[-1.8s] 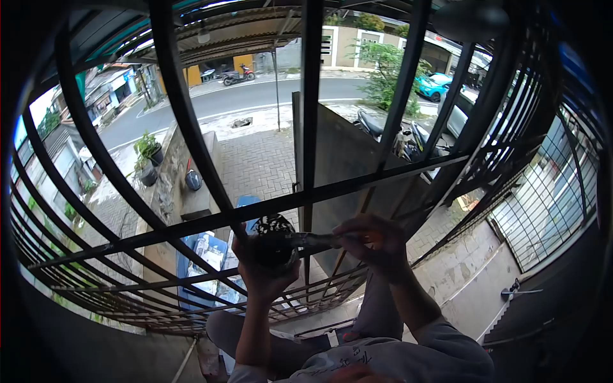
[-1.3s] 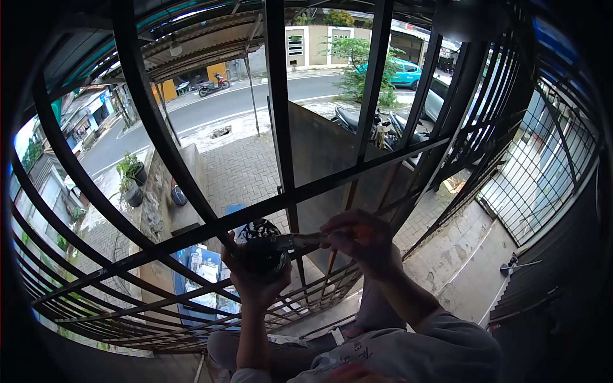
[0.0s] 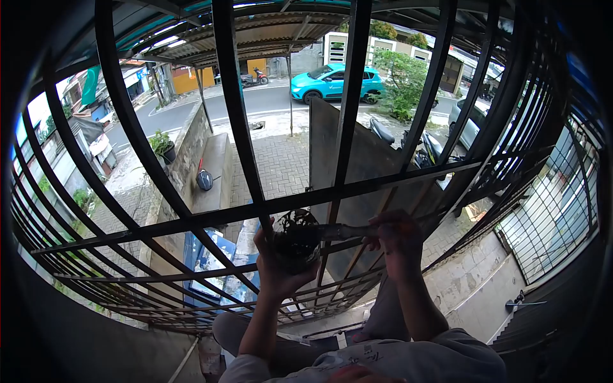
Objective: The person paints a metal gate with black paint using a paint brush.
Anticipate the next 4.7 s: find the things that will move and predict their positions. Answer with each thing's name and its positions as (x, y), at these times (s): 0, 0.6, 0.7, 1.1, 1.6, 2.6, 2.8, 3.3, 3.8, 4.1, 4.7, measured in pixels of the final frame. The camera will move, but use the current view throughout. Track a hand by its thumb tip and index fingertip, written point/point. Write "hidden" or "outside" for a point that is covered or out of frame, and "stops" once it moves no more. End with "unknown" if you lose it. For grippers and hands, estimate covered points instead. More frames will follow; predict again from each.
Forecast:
cup of black paint: (296, 238) (300, 239) (301, 239) (300, 237) (301, 240) (298, 238) (290, 240) (280, 247) stops
paint brush with orange handle: (349, 232) (357, 232) (356, 231) (354, 229) (359, 223) (352, 231) (344, 239) (343, 245) (360, 244) (360, 247) (357, 251)
left hand: (318, 261)/(270, 219) (318, 263)/(268, 221) (319, 263)/(268, 220) (319, 266)/(269, 219) (319, 266)/(270, 221) (316, 265)/(271, 223) (315, 262)/(269, 223) (304, 266)/(259, 225) (300, 266)/(249, 228) (304, 266)/(252, 226) (305, 265)/(252, 225)
right hand: (375, 227)/(369, 220) (383, 224)/(375, 220) (383, 222)/(376, 219) (384, 220)/(376, 217) (385, 216)/(377, 213) (385, 222)/(377, 221) (377, 231)/(365, 229) (373, 244)/(367, 235) (390, 243)/(382, 238) (388, 245)/(378, 240) (385, 247)/(373, 244)

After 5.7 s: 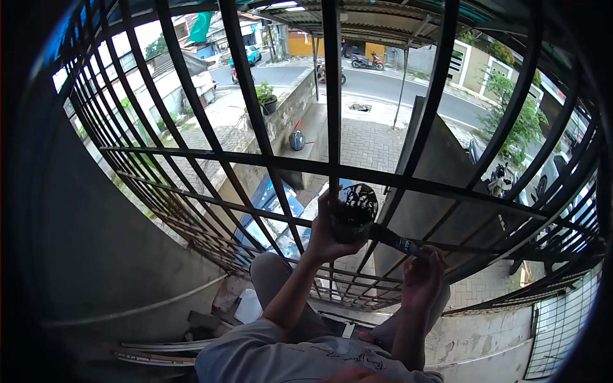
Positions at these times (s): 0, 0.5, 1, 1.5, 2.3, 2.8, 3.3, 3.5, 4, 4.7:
paint brush with orange handle: (407, 247) (405, 241) (329, 175) (166, 146) (180, 138) (179, 134) (175, 145) (175, 142) (178, 145) (169, 150)
right hand: (435, 254)/(425, 247) (435, 249)/(424, 241) (383, 189)/(374, 169) (165, 142)/(172, 138) (167, 132)/(179, 125) (168, 129)/(182, 124) (165, 139)/(179, 133) (165, 143)/(180, 137) (168, 136)/(183, 130) (158, 140)/(173, 136)

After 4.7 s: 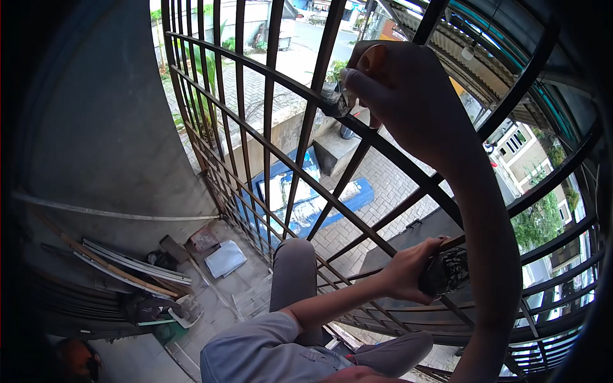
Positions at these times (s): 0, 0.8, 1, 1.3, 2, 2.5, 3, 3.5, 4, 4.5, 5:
paint brush with orange handle: (347, 90) (337, 73) (335, 80) (323, 73) (311, 63) (311, 96) (308, 118) (310, 120) (289, 108) (307, 119) (333, 125)
right hand: (346, 64)/(361, 77) (321, 63)/(339, 70) (317, 65)/(341, 70) (314, 58)/(334, 66) (293, 81)/(311, 78) (293, 107)/(301, 97) (303, 128)/(305, 116) (328, 150)/(327, 140) (319, 141)/(320, 132) (296, 133)/(293, 120) (307, 140)/(321, 126)

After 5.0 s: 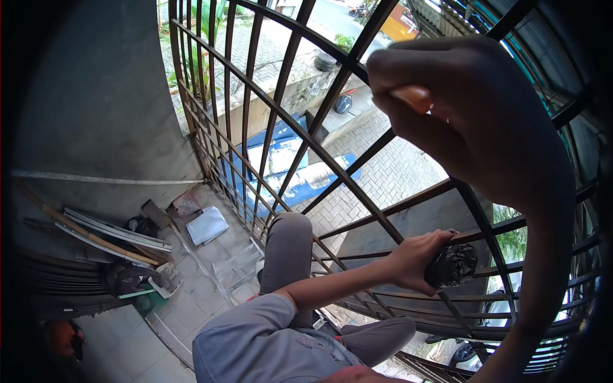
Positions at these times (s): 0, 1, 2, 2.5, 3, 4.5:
paint brush with orange handle: (410, 98) (426, 144) (435, 86) (450, 102) (430, 91) (410, 107)
right hand: (374, 107)/(395, 95) (405, 138)/(418, 135) (408, 94)/(421, 87) (430, 105)/(435, 99) (408, 96)/(418, 93) (432, 120)/(432, 114)

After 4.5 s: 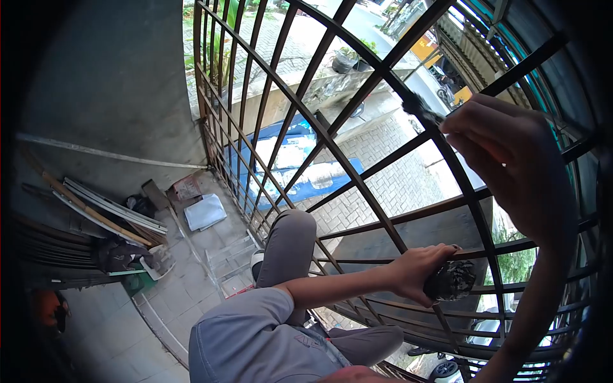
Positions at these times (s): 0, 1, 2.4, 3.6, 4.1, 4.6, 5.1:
paint brush with orange handle: (441, 123) (415, 97) (382, 71) (426, 123) (451, 279) (445, 347) (412, 341)
right hand: (460, 138)/(459, 132) (449, 127)/(431, 118) (397, 97)/(377, 84) (453, 169)/(435, 146) (456, 321)/(450, 303) (448, 375)/(459, 351) (414, 357)/(419, 339)

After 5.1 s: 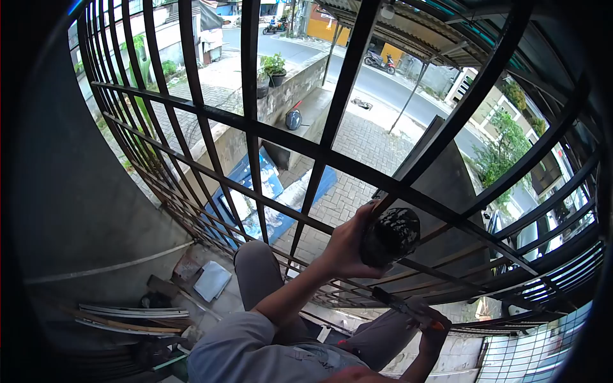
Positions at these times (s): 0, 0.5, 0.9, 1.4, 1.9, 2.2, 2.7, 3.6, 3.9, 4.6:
paint brush with orange handle: (409, 310) (398, 313) (390, 312) (389, 314) (412, 313) (451, 288) (439, 285) (438, 260) (429, 255) (413, 252)
left hand: (387, 268)/(379, 200) (387, 269)/(378, 201) (386, 269)/(377, 200) (386, 268)/(376, 201) (385, 267)/(375, 202) (383, 267)/(375, 202) (384, 270)/(373, 201) (388, 266)/(370, 201) (385, 262)/(370, 200) (387, 251)/(369, 201)
right hand: (416, 327)/(420, 304) (408, 330)/(416, 302) (403, 325)/(409, 299) (396, 321)/(401, 306) (436, 324)/(430, 307) (485, 345)/(482, 297) (467, 342)/(465, 296) (439, 296)/(457, 260) (423, 277)/(438, 248) (405, 274)/(419, 249)

